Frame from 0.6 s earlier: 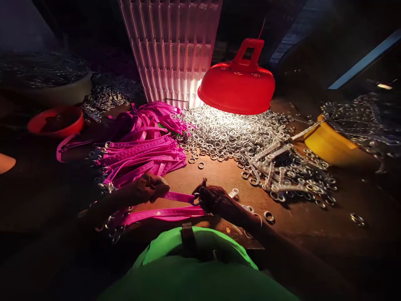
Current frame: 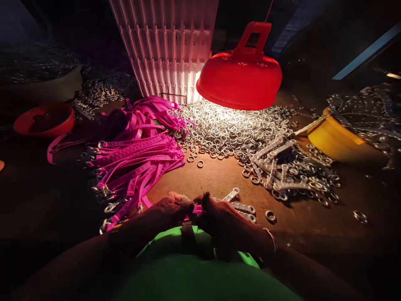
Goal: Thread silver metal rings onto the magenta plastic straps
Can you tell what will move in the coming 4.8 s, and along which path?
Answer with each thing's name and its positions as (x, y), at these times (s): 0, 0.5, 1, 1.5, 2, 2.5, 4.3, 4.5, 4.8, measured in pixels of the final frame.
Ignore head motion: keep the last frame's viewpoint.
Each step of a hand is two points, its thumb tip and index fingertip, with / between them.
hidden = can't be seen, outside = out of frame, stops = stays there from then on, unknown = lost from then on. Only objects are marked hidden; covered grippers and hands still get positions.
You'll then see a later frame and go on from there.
magenta plastic strap: (197, 209) (197, 226) (191, 219) (191, 218) (195, 215) (193, 203) (158, 217) stops
bunch of magenta straps with metal clasps: (137, 163) (137, 163) (137, 163) (137, 163) (137, 163) (137, 163) (136, 161) (141, 161) (147, 153)
left hand: (200, 204)/(186, 216) (201, 229)/(194, 245) (199, 231)/(190, 238) (198, 235)/(197, 237) (197, 223)/(192, 229) (185, 209)/(179, 209) (137, 183)/(146, 169) (141, 181)/(151, 168) (153, 166)/(157, 154)
right hand: (198, 218)/(196, 214) (201, 231)/(201, 233) (197, 240)/(198, 234) (194, 234)/(198, 232) (197, 227)/(197, 221) (210, 205)/(211, 205) unknown

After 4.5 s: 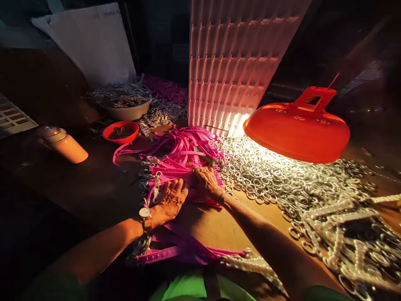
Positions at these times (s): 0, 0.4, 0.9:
magenta plastic strap: (185, 245) (185, 245) (198, 249)
bunch of magenta straps with metal clasps: (182, 181) (188, 175) (190, 181)
left hand: (176, 199)/(187, 190) (188, 188)/(194, 177) (193, 227)/(200, 213)
right hand: (196, 178)/(195, 177) (203, 176)/(202, 171) (225, 261)/(216, 252)

